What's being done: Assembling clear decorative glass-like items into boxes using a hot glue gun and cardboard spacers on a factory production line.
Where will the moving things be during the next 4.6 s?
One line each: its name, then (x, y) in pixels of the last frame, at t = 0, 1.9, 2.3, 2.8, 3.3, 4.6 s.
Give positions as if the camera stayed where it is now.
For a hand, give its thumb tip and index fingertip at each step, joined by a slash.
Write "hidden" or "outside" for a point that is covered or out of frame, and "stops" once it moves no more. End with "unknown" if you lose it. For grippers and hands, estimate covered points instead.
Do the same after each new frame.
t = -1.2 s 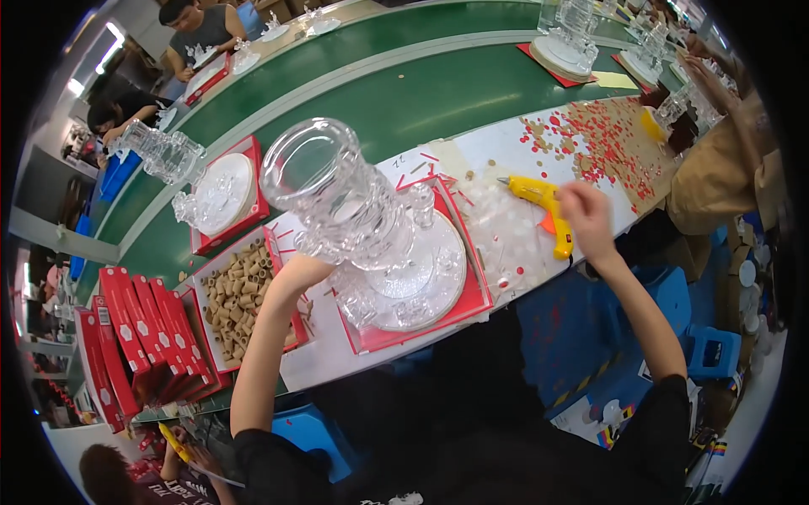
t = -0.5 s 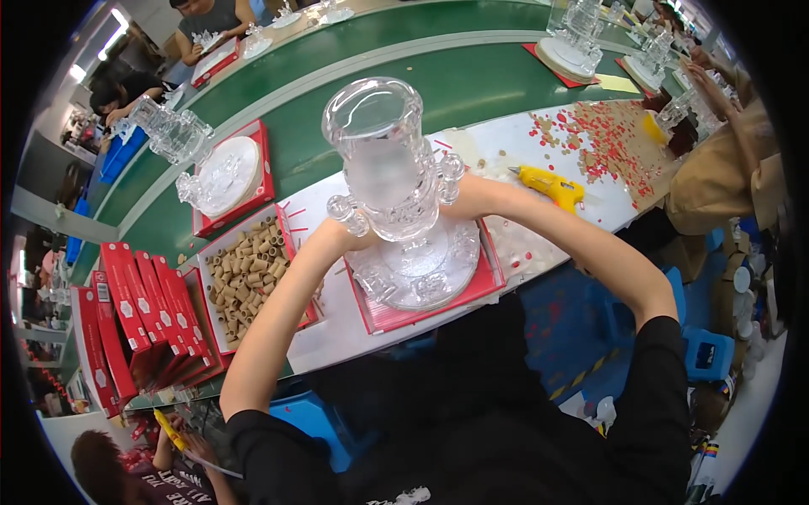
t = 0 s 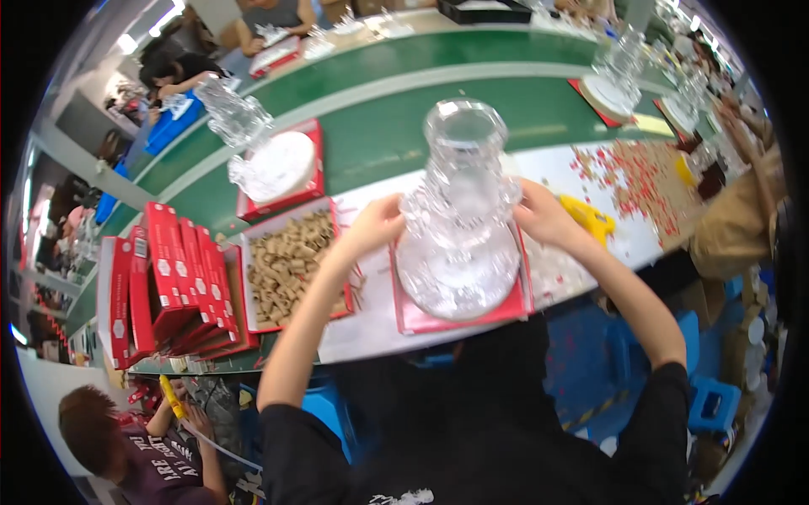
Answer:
clear acrylic nutcracker on a round white base: (460, 215) (507, 303) (516, 356) (563, 327) (512, 339) (427, 187)
shallow red cardboard box: (461, 268) (440, 250) stops
left hand: (408, 219)/(411, 208) (379, 345)/(384, 336) (383, 312)/(397, 307) (425, 299)/(443, 291) (426, 296)/(446, 282) (340, 301)/(336, 292)
right hand: (503, 205)/(488, 191) (510, 328)/(517, 241) (512, 426)/(513, 355) (572, 393)/(572, 287) (517, 379)/(525, 302) (594, 239)/(610, 242)

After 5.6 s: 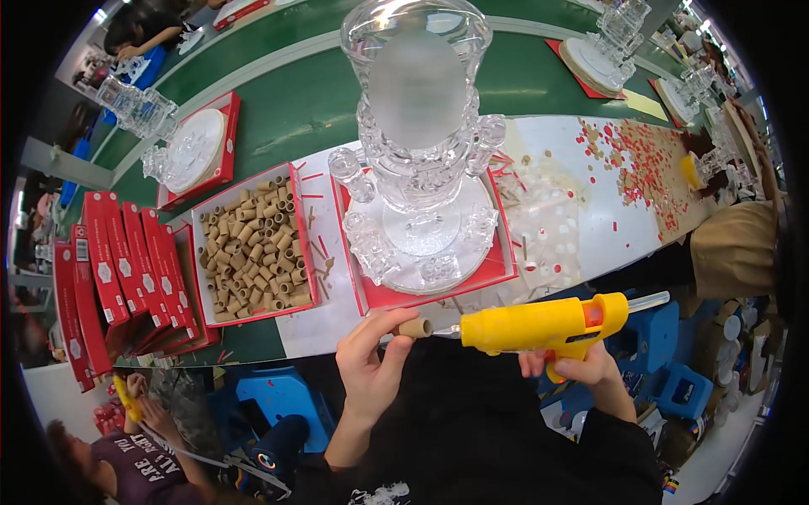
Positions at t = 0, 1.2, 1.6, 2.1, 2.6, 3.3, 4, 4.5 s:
yellow hot glue gun: (556, 326) (553, 316) (553, 317) (552, 324) (586, 221) stops
small brown cardboard tube: (415, 328) (421, 332) (420, 332) (420, 331) (429, 321) (540, 304) (531, 283) (520, 288)
left hand: (413, 333)/(409, 310) (421, 339)/(412, 316) (415, 338)/(411, 317) (415, 335)/(407, 315) (430, 325)/(428, 305) (523, 325)/(522, 298) (506, 301)/(508, 277) (493, 299)/(498, 279)
right hand: (556, 370)/(531, 336) (554, 363)/(539, 341) (556, 364)/(540, 339) (555, 370)/(531, 337) (595, 234)/(584, 235) (549, 303)/(536, 291) (540, 288)/(532, 276) (536, 292)/(523, 279)

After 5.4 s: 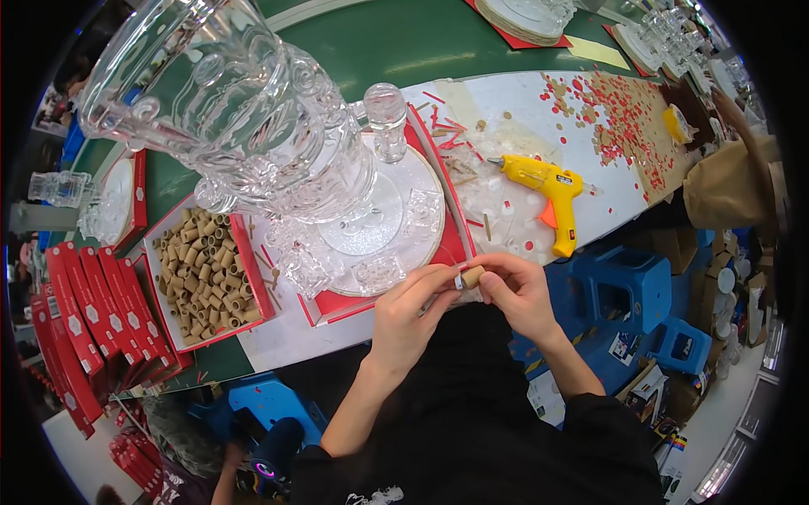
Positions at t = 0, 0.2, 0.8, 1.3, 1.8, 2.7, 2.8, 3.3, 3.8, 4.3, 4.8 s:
yellow hot glue gun: (551, 183) (551, 183) (551, 183) (551, 183) (541, 183) (572, 276) (567, 279) (562, 278) (561, 274) (564, 280) (566, 285)
small brown cardboard tube: (471, 276) (469, 277) (476, 272) (452, 272) (452, 266) stops
left hand: (453, 293)/(452, 271) (450, 291)/(450, 271) (455, 283)/(455, 264) (443, 283)/(445, 267) (444, 276)/(443, 263) (439, 271)/(442, 256) (437, 278)/(440, 259) stops
right hand: (481, 276)/(468, 266) (478, 280)/(469, 266) (479, 278)/(471, 265) (470, 273)/(457, 260) (544, 212)/(553, 213) (574, 328)/(567, 280) (570, 332)/(561, 285) (563, 334)/(558, 289) (562, 328)/(557, 283) (564, 334)/(556, 289) (561, 341)/(558, 294)

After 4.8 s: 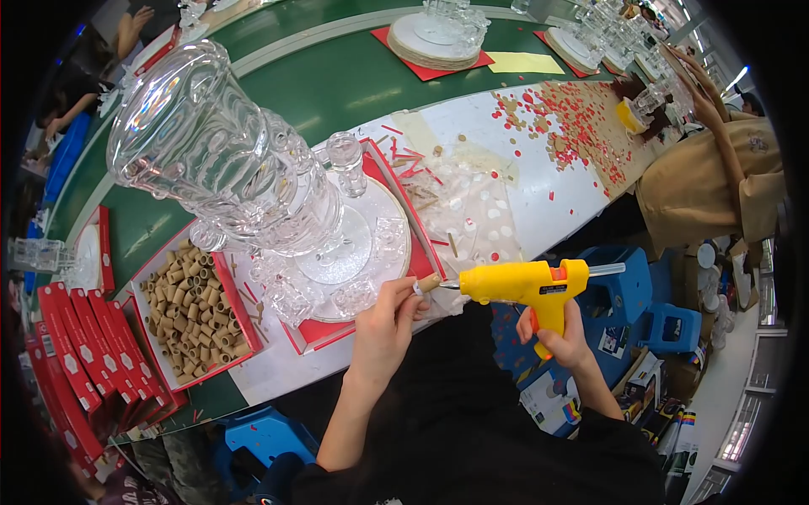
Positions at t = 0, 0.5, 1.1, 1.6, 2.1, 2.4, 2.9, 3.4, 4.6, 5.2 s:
clear acrylic nutcracker on a round white base: (273, 194) (273, 194) (273, 194) (273, 194) (273, 194) (273, 194) (231, 74) (236, 63) (173, 85) (173, 85)
shallow red cardboard box: (350, 254) (350, 254) (350, 254) (350, 254) (350, 254) (350, 254) (253, 123) (262, 116) (215, 136) (215, 136)
yellow hot glue gun: (533, 285) (540, 251) (517, 180) (517, 179) (513, 181) (513, 175) (516, 175) (518, 175) (536, 178) (542, 190)
shallow red cardboard box: (57, 400) (57, 400) (57, 400) (57, 400) (57, 400) (57, 400) (57, 400) (57, 400) hidden (295, 146)
left hand: (415, 297)/(413, 282) (414, 294)/(409, 281) (408, 297)/(411, 287) (411, 292)/(416, 284) (420, 292)/(424, 282) (282, 177)/(187, 141) (234, 36)/(219, 3) (231, 33)/(192, 26) unknown
right hand: (538, 338)/(529, 296) (540, 296)/(536, 261) (507, 216)/(511, 193) (506, 218)/(509, 194) (505, 219)/(511, 198) (504, 209)/(511, 186) (503, 203)/(513, 182) (502, 201)/(504, 186) (524, 201)/(523, 180) (521, 213)/(523, 192)

